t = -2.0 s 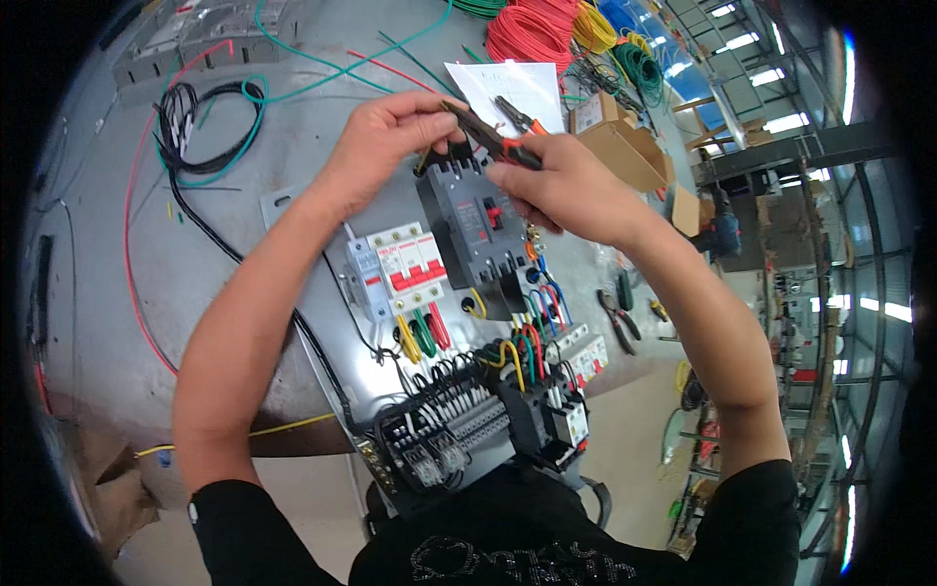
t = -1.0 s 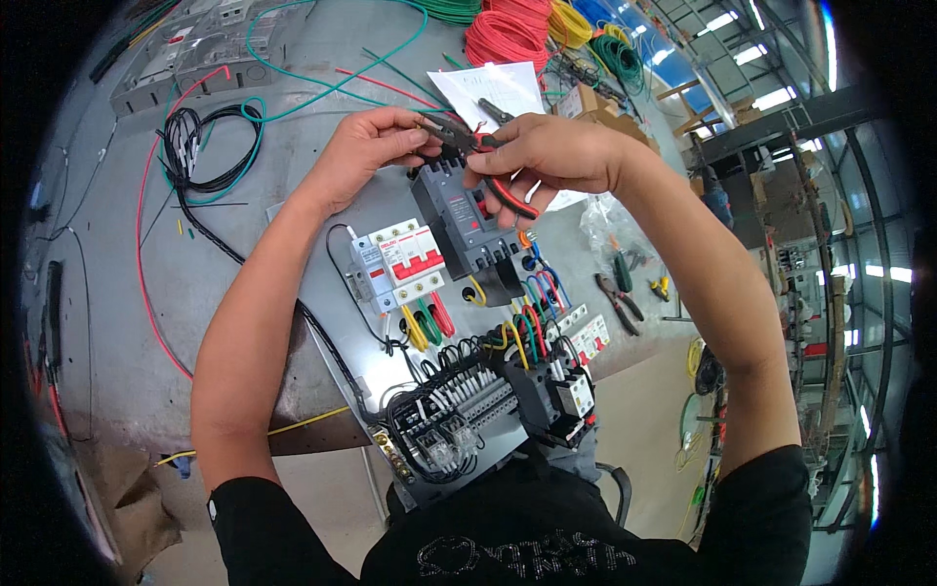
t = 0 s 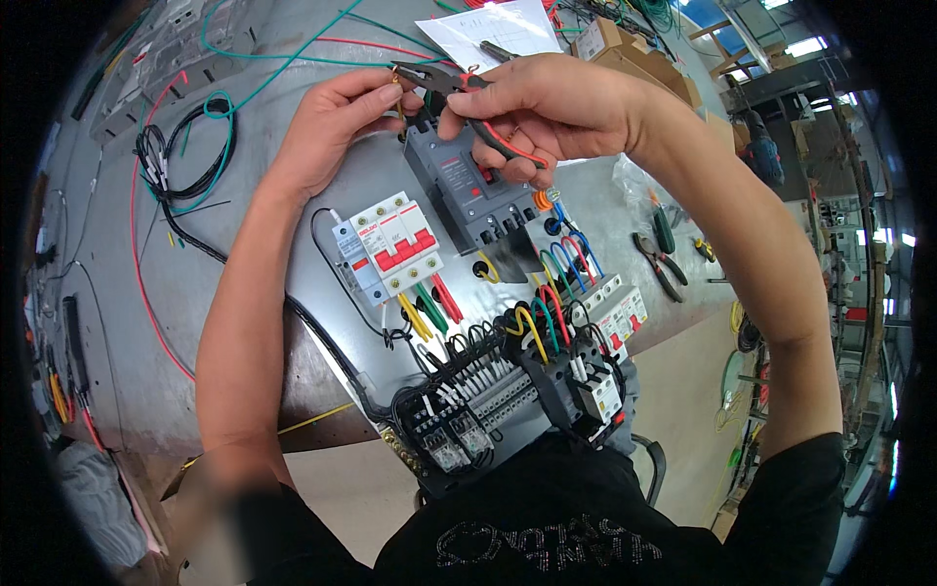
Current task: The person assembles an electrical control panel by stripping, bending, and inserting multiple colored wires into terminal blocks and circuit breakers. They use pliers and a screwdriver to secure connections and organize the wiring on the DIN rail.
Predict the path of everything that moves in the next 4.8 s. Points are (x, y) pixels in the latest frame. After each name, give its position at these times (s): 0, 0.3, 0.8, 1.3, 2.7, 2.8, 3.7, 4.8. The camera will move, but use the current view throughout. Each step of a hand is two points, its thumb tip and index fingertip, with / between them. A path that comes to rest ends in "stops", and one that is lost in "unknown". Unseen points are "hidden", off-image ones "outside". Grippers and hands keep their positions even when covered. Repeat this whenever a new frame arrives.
red and black needle-nose pliers: (466, 91) (464, 91) (463, 88) (623, 172) (606, 193) stops
yellow and black T-handle hex key: (704, 249) (704, 249) (704, 249) (704, 249) (704, 249) (704, 249) (704, 249) (742, 256)
short yellow wire: (400, 105) (402, 112) (398, 114) (382, 115) (387, 93) (387, 93) (387, 93) hidden
left hand: (391, 89)/(411, 82) (394, 85)/(413, 84) (389, 81)/(406, 78) (369, 97)/(381, 88) (391, 483)/(392, 475) (407, 480)/(414, 478) (332, 466)/(335, 467) (447, 113)/(428, 79)
right hand: (456, 104)/(457, 142) (447, 116)/(470, 133) (469, 124)/(492, 113) (620, 188)/(625, 183) (589, 381)/(587, 379) (588, 392)/(585, 390) (584, 374)/(580, 368) (753, 253)/(739, 248)

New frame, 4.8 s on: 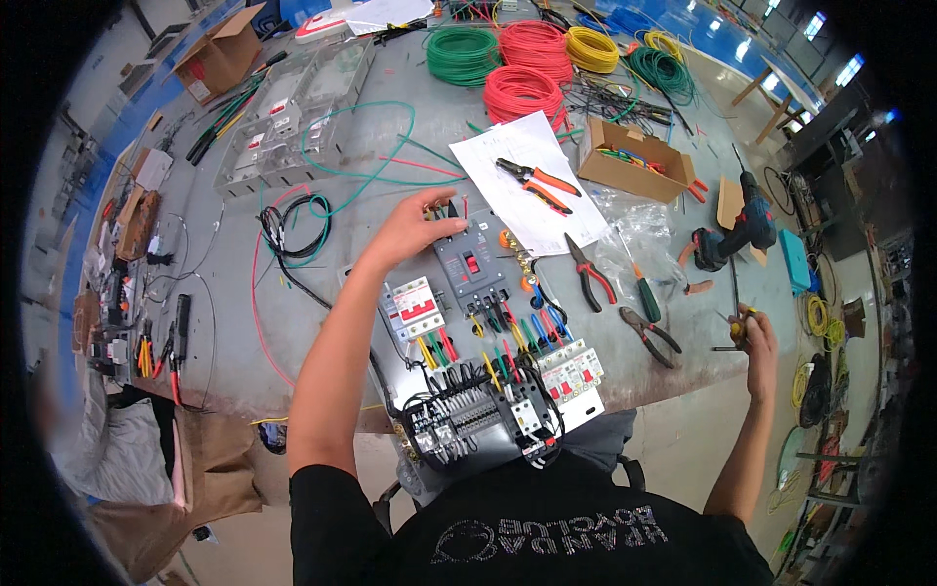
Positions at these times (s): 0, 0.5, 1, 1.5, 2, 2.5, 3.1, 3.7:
yellow and black T-handle hex key: (739, 322) (520, 177) (482, 184) (449, 175) (440, 200) (461, 191) (485, 182) (479, 176)
left hand: (462, 222)/(455, 195) (468, 212)/(467, 213) (456, 218)/(453, 196) (462, 222)/(459, 194) (473, 215)/(474, 207) (476, 214)/(478, 189) (489, 208)/(481, 200) (488, 210)/(483, 205)
right hand: (752, 319)/(742, 315) (524, 136)/(516, 159) (468, 159)/(474, 173) (439, 183)/(454, 168) (452, 213)/(444, 188) (453, 240)/(455, 215) (464, 135)/(493, 141) (461, 146)/(481, 140)

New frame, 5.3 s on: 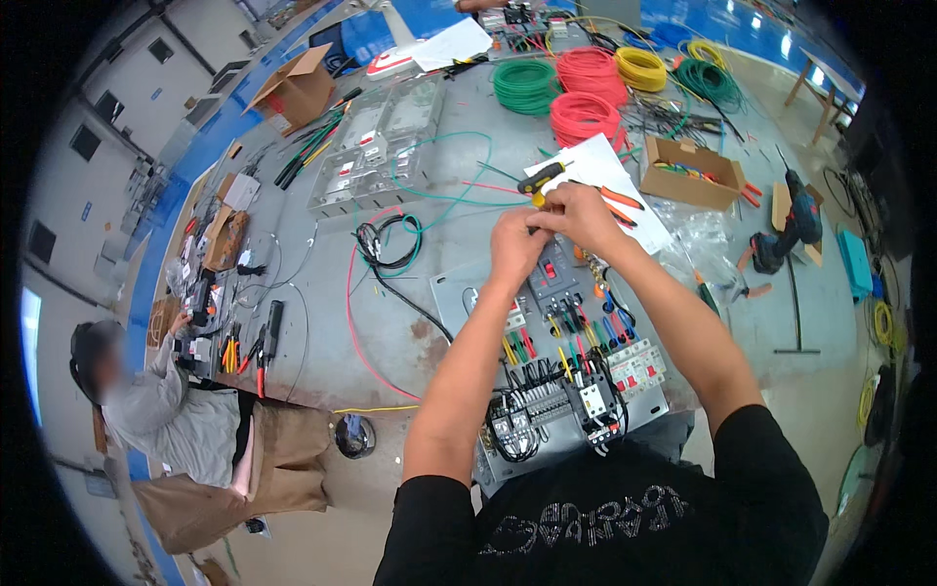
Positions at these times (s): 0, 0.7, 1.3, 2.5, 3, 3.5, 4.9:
yellow and black T-handle hex key: (537, 195) (546, 195) (552, 202) (555, 192) (558, 194) (551, 194) (546, 198)
left hand: (551, 232)/(548, 219) (570, 248)/(551, 227) (564, 239)/(552, 224) (563, 232)/(553, 227) (557, 231)/(552, 224) (557, 231)/(551, 221) (550, 235)/(548, 219)

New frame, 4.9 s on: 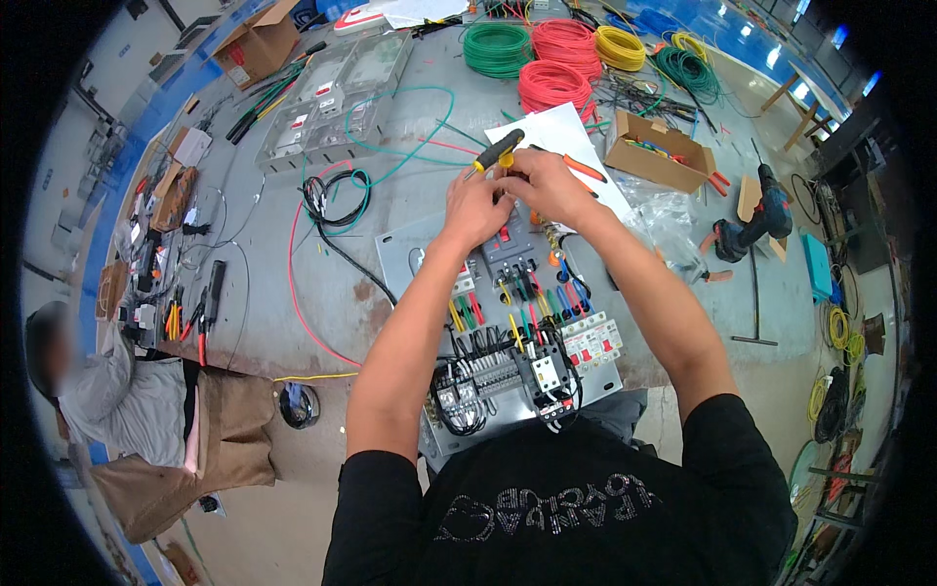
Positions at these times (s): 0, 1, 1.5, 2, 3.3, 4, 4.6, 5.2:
yellow and black T-handle hex key: (505, 158) (559, 113) (497, 159) (502, 179) (488, 156) (496, 157) (483, 149) (476, 163)
left hand: (506, 198)/(505, 182) (440, 190)/(430, 181) (370, 230)/(364, 226) (452, 199)/(449, 179) (489, 200)/(485, 192) (500, 199)/(492, 199) stops
right hand: (505, 181)/(504, 173) (512, 138)/(507, 138) (488, 184)/(497, 177) (489, 196)/(500, 190) (501, 116)/(485, 137) (476, 136)/(470, 136) (486, 171)/(517, 160) (477, 207)/(482, 181)

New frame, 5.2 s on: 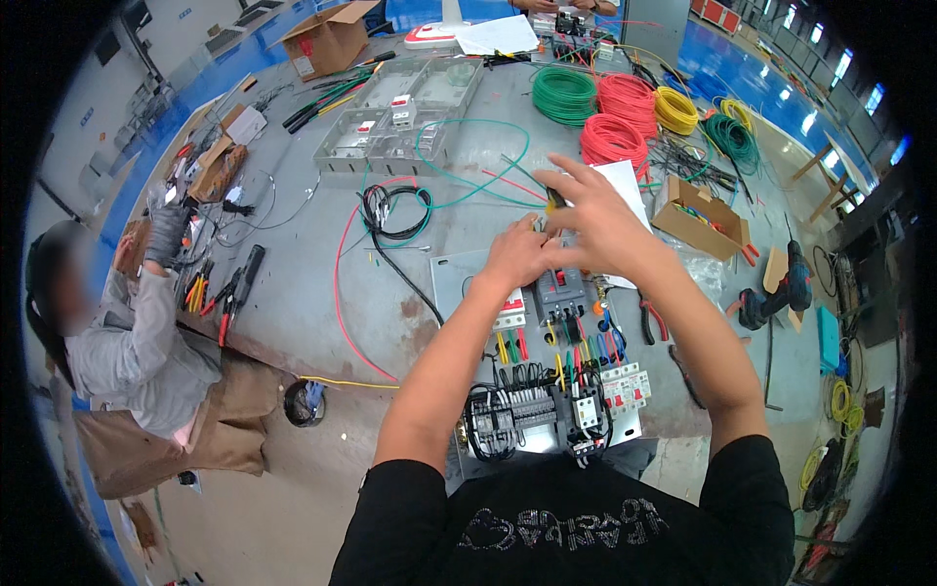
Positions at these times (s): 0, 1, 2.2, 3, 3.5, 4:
yellow and black T-handle hex key: (553, 207) (561, 210) (570, 204) (565, 198) (574, 205) (562, 200)
right hand: (547, 248)/(556, 225) (549, 227)/(557, 225) (547, 223)/(571, 225) (544, 217)/(571, 221) (558, 229)/(562, 226) (544, 221)/(565, 226)

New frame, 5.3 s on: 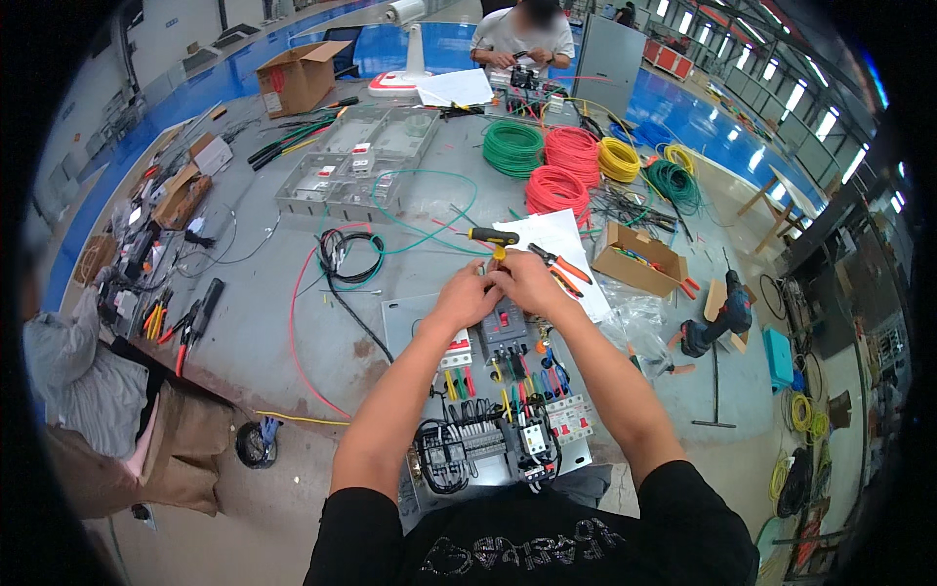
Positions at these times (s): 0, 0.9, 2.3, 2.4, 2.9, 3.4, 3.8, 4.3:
yellow and black T-handle hex key: (498, 249) (498, 253) (507, 253) (505, 254) (520, 255) (559, 237) (524, 243) (490, 254)
left hand: (500, 288)/(497, 278) (499, 290)/(496, 280) (505, 288)/(497, 278) (504, 287)/(496, 274) (506, 284)/(500, 269) (481, 284)/(477, 273) (390, 276)/(386, 270) (405, 278)/(402, 266)
right hand: (494, 275)/(496, 275) (490, 275)/(502, 273) (497, 274)/(499, 273) (497, 277)/(496, 275) (507, 270)/(505, 265) (523, 252)/(516, 254) (497, 263)/(499, 266) (478, 276)/(487, 274)

